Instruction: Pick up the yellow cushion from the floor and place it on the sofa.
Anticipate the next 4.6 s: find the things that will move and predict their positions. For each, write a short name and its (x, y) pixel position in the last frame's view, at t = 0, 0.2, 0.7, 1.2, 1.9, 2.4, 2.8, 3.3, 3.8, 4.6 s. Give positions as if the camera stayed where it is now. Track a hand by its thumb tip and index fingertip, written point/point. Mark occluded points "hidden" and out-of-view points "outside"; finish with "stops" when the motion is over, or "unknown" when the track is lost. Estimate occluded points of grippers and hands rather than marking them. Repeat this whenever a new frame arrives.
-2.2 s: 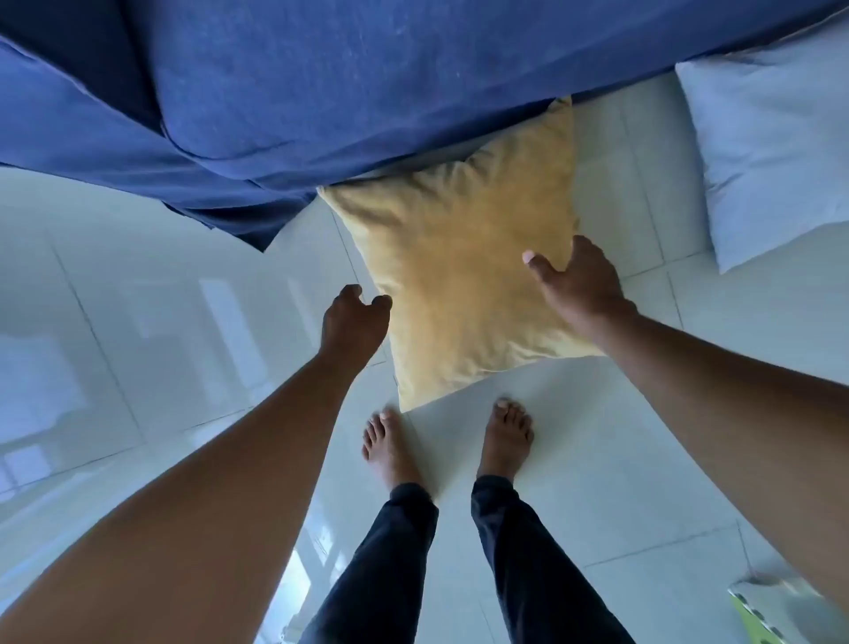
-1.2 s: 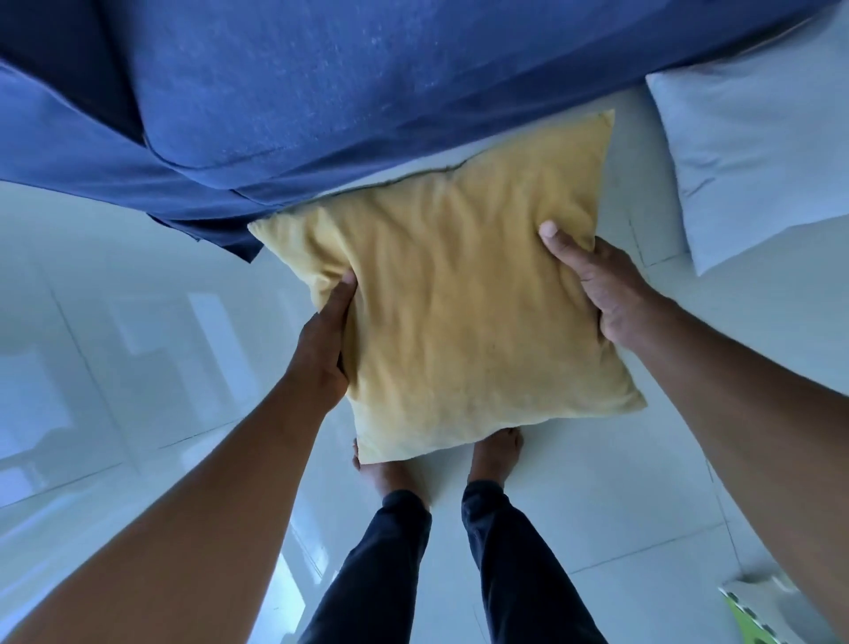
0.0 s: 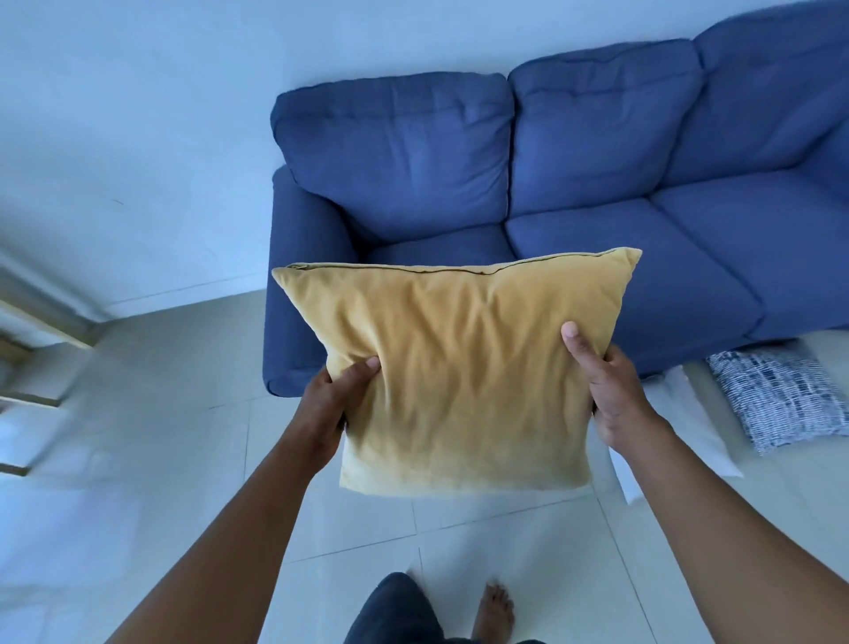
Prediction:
yellow cushion: (467, 372) (473, 348) (462, 301) (448, 252) (438, 238) (435, 243) (435, 246) (433, 251) (427, 250) (407, 238)
left hand: (381, 363)/(378, 352) (384, 342)/(378, 329) (384, 276)/(367, 262) (376, 207)/(371, 207) (386, 173)/(374, 180) (384, 173)/(374, 172) (379, 167)/(369, 172) (345, 151)/(344, 148) (339, 145)/(338, 151) (437, 146)/(420, 144)
right hand: (564, 322)/(559, 327) (580, 288)/(576, 290) (539, 225)/(548, 227) (499, 152)/(505, 162) (480, 132)/(488, 144) (465, 139)/(473, 148) (461, 139)/(476, 155) (481, 114)/(485, 114) (485, 111)/(489, 115) (490, 141)/(510, 131)

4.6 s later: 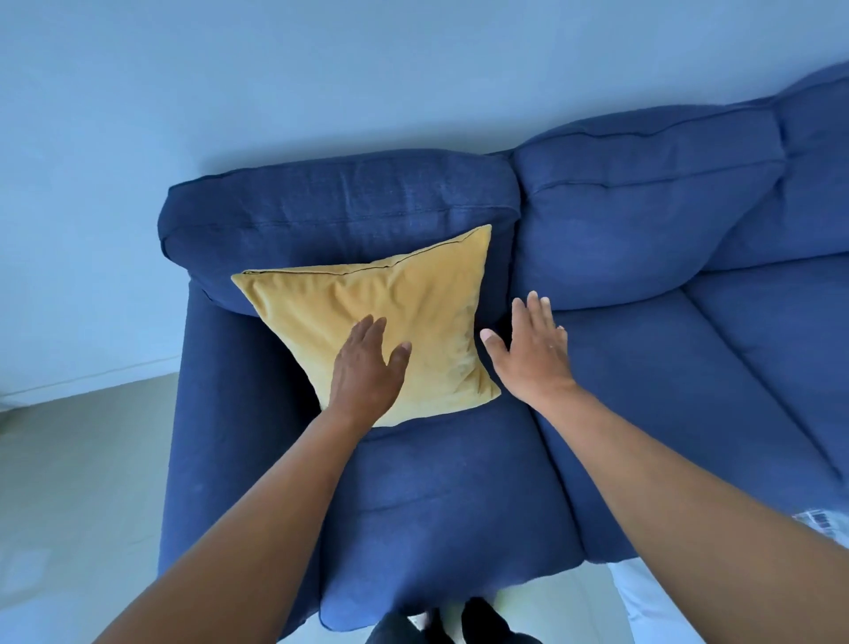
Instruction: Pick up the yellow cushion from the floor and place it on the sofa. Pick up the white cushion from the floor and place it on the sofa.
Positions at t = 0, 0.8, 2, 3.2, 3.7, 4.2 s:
white cushion: (653, 604) (653, 604) (653, 604) (653, 604) (697, 602) outside
left hand: (404, 341)/(378, 319) (649, 508)/(622, 424) outside (720, 532)/(696, 520) (728, 550)/(723, 551) outside
right hand: (490, 329)/(521, 300) (751, 552)/(843, 527) outside (780, 630)/outside outside outside

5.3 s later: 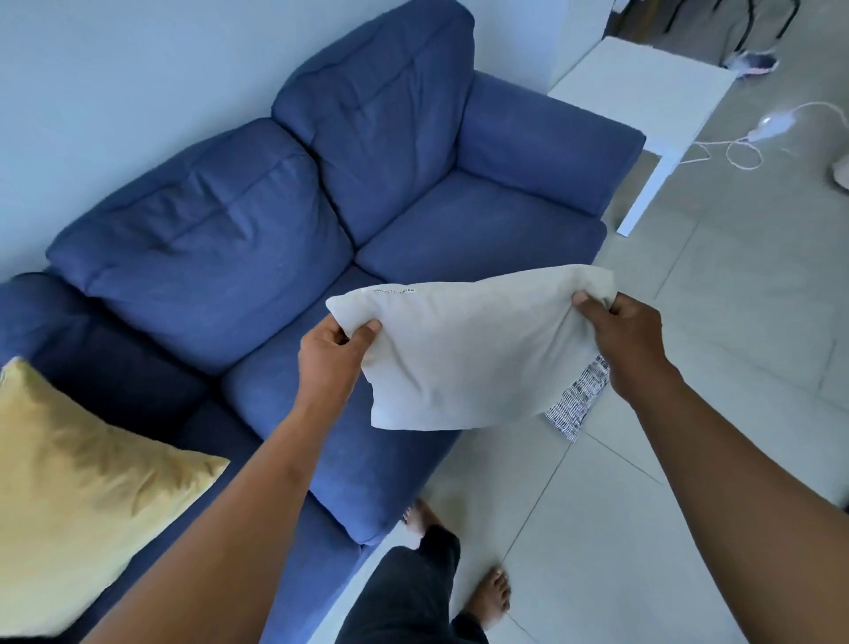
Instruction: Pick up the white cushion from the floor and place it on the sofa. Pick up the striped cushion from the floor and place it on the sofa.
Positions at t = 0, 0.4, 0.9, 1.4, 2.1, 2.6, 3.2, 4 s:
white cushion: (475, 352) (391, 319) (325, 307) (315, 318) (309, 324) (306, 324) (309, 330) (262, 338)
left hand: (367, 323)/(367, 317) (267, 307)/(266, 300) (202, 301)/(199, 298) (200, 299)/(198, 300) (187, 291)/(193, 298) (174, 285)/(177, 289) (186, 298)/(190, 309) (386, 253)/(369, 256)
right hand: (568, 287)/(581, 319) (435, 223)/(448, 246) (333, 187)/(354, 209) (310, 197)/(333, 202) (296, 205)/(311, 215) (294, 200)/(304, 207) (311, 210)/(317, 209) (468, 232)/(489, 221)

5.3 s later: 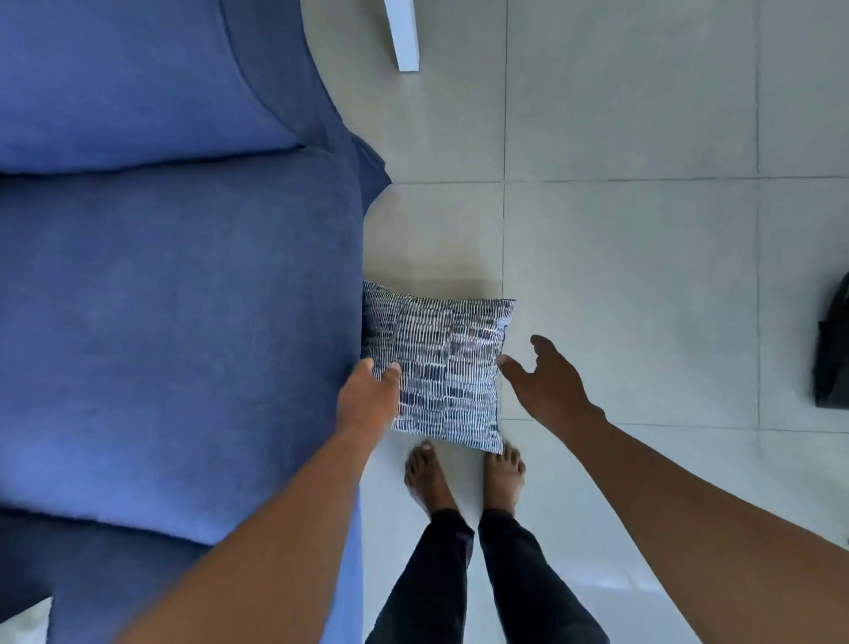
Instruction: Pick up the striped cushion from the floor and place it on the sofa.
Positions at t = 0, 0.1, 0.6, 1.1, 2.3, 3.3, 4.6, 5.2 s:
black and white striped cushion: (436, 365) (436, 365) (438, 359) (468, 362) hidden outside outside outside
left hand: (392, 362)/(369, 361) (400, 348)/(375, 346) (384, 326)/(370, 344) (425, 337)/(423, 355) outside outside outside outside
right hand: (500, 355)/(534, 338) (489, 343)/(521, 333) (467, 344)/(482, 356) (501, 337)/(511, 346) unknown

